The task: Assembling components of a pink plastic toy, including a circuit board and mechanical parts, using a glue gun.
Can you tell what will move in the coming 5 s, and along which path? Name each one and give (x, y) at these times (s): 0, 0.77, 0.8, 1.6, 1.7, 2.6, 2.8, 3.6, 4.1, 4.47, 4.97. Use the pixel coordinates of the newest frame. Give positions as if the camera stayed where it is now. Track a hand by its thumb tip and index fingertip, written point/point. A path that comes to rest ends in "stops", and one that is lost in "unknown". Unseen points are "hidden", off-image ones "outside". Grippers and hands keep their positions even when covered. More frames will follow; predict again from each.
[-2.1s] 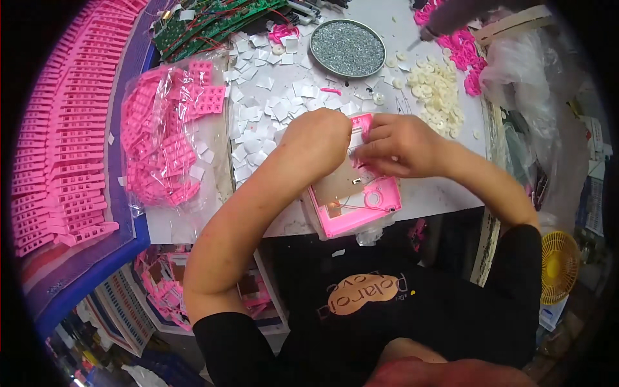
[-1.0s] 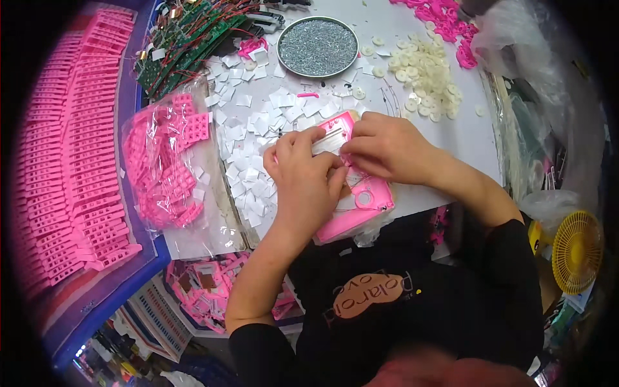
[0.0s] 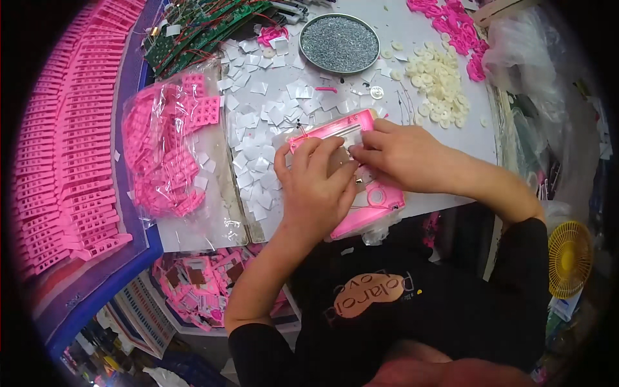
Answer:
brown-backed circuit board with wires: (340, 170) (336, 179) (334, 178) (342, 181) (341, 181) (340, 182) (338, 182) (326, 189) (332, 183) (337, 186) (333, 194)
black and grey roller mechanism: hidden hidden hidden hidden hidden hidden hidden (340, 182) (352, 159) (342, 161) (347, 171)
left hand: (349, 180)/(350, 166) (321, 157)/(312, 149) (309, 147)/(295, 143) (327, 155)/(327, 151) (329, 161)/(332, 158) (313, 178)/(311, 173) (313, 178)/(311, 173) (307, 156)/(302, 151) (311, 159)/(307, 152) (315, 158)/(312, 152) (321, 166)/(321, 161)
right hand: (378, 172)/(366, 158) (380, 172)/(371, 166) (380, 173)/(372, 167) (353, 161)/(339, 143) (357, 166)/(338, 144) outside outside (350, 181)/(329, 150) (379, 159)/(367, 128) (370, 160)/(351, 138) (363, 187)/(344, 152)

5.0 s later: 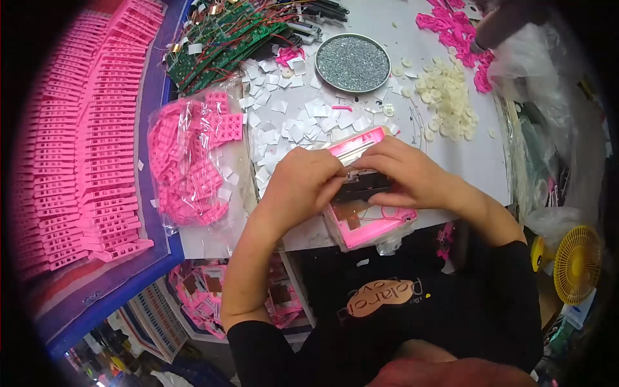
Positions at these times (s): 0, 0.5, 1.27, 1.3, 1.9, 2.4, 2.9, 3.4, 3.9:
brown-backed circuit board with wires: (349, 206) (350, 202) (355, 203) (352, 202) (352, 192) stops
black and grey roller mechanism: (362, 185) (354, 189) (368, 187) (361, 188) (366, 188) (387, 176) (369, 181) (354, 193) (352, 200)
dark electric screwdriver: (507, 21) (507, 21) (507, 21) (507, 21) (489, 33) (542, 151) (509, 191) (462, 187) (445, 216)
left hand: (339, 180)/(339, 176) (341, 193)/(346, 182) (349, 178)/(345, 172) (344, 173)/(341, 168) (348, 70)/(339, 71) (376, 171)/(377, 168) (369, 196)/(360, 188) (360, 206)/(344, 186) (363, 204)/(349, 187)
right hand: (377, 199)/(360, 168) (377, 199)/(359, 182) (416, 181)/(409, 161) (435, 170)/(434, 147) (469, 41)/(458, 18) (471, 169)/(453, 111) (419, 228)/(406, 179) (374, 208)/(369, 177) (349, 217)/(357, 200)

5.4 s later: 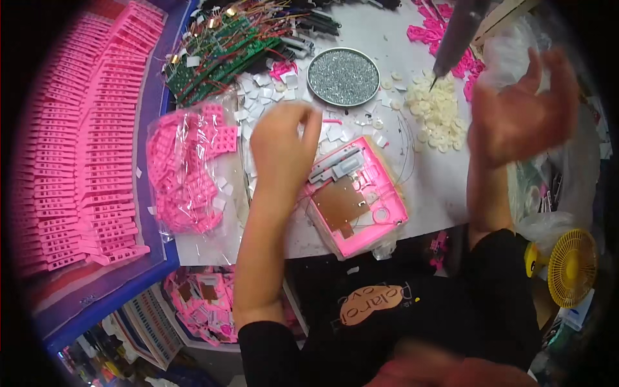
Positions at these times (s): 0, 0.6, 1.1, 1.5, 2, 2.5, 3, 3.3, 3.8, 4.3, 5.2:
brown-backed circuit board with wires: (339, 204) (339, 204) (339, 204) (339, 204) (352, 207) hidden hidden hidden hidden hidden hidden
black and grey roller mechanism: (336, 166) (336, 166) (336, 166) (351, 161) hidden hidden hidden hidden hidden hidden hidden
dark electric screwdriver: (460, 34) (468, 38) (495, 150) (417, 93) (382, 83) outside stops
magenta plastic knob: hidden hidden hidden hidden hidden (472, 96) (402, 216) (367, 215) (372, 194) stops
left hand: (323, 120)/(315, 115) (350, 106)/(343, 103) (364, 192)/(361, 184) (345, 175)/(341, 162) (347, 173)/(343, 152) (210, 316)/(194, 292) (388, 219)/(391, 185) (375, 224)/(362, 205) (371, 257)/(367, 207) (111, 159)/(109, 168) (115, 294)/(82, 305)
right hand: (428, 73)/(463, 38) (409, 66)/(396, 37) (408, 187)/(404, 150) (350, 128)/(358, 108) (330, 157)/(312, 123) (472, 98)/(469, 86) (413, 221)/(401, 214) (381, 212)/(385, 201) (376, 186)/(375, 172) (380, 195)/(373, 178) (386, 184)/(379, 160)

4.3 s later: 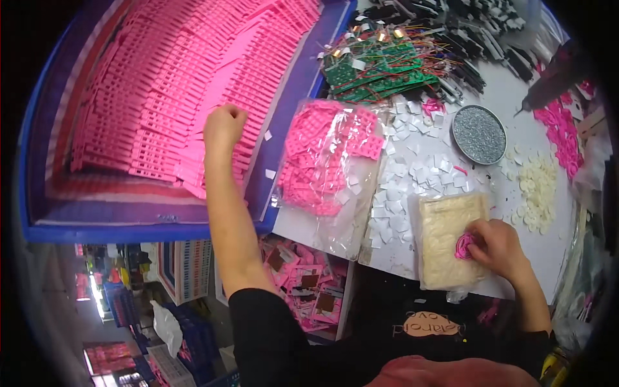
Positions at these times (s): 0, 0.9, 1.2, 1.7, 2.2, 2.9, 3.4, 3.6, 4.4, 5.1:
pink plastic toy panel: hidden (213, 202) (426, 234) (434, 227) (445, 237) (473, 226) (456, 223) (456, 226) (460, 219) (441, 217)
printed cartoon card: hidden hidden hidden hidden hidden (466, 223) (442, 223) (439, 227) (442, 240) (429, 227)
left hand: (247, 111)/(241, 118) (207, 228)/(164, 220) (371, 219)/(349, 167) (409, 232)/(393, 183) (417, 241)/(400, 192) (447, 211)/(453, 217) (406, 220)/(394, 191) (419, 237)/(384, 193) (430, 252)/(398, 202) (381, 205)/(388, 196)
right hand: (472, 247)/(473, 231) (482, 240)/(486, 218) (463, 240)/(453, 207) (589, 267)/(589, 265) unknown

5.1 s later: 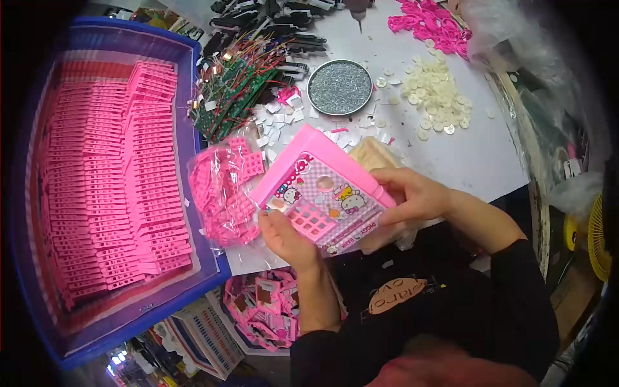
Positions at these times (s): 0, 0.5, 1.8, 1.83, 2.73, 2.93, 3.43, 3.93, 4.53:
pink plastic toy panel: (323, 190) (316, 192) (366, 201) (368, 196) stops
small white plastic gear: hidden hidden hidden hidden hidden (384, 145) (382, 213) hidden hidden
left hand: (274, 211)/(279, 199) (261, 215)/(271, 197) (348, 234)/(349, 222) (351, 234)/(353, 222) (372, 233)/(377, 212) (365, 215)/(360, 201) (382, 221)/(376, 213) (378, 229)/(376, 214) (337, 99)/(331, 97)
right hand: (375, 221)/(351, 191) (365, 219)/(348, 190) (399, 206)/(380, 172) (403, 206)/(384, 173) (386, 123)/(381, 115) (384, 152)/(379, 144) (390, 212)/(390, 204) (388, 194)/(390, 189) (386, 192)/(385, 184)

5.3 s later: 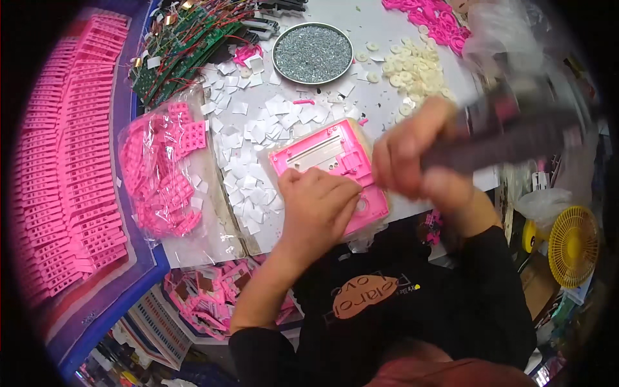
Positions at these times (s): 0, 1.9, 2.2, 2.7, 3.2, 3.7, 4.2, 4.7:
dark electric screwdriver: (503, 135) (472, 55) (464, 24) (463, 14) (460, 2) outside stops
pink button keypad: hidden (197, 132) (239, 174) (278, 168) (348, 242) (311, 191) hidden hidden
pink button keypad: hidden hidden (223, 157) (223, 183) (255, 76) stops
left hand: (352, 197)/(355, 190) (191, 146)/(186, 138) (217, 171)/(214, 164) (204, 199)/(208, 183) (267, 223)/(264, 214) (317, 223)/(314, 209) (154, 145)/(150, 140) (167, 70)/(156, 86)
right hand: (412, 178)/(396, 132) (405, 94)/(394, 59) (408, 57)/(421, 18) (280, 170)/(266, 144) (341, 227)/(337, 216) (322, 194)/(309, 168) (345, 240)/(310, 188) (344, 242)/(306, 192)

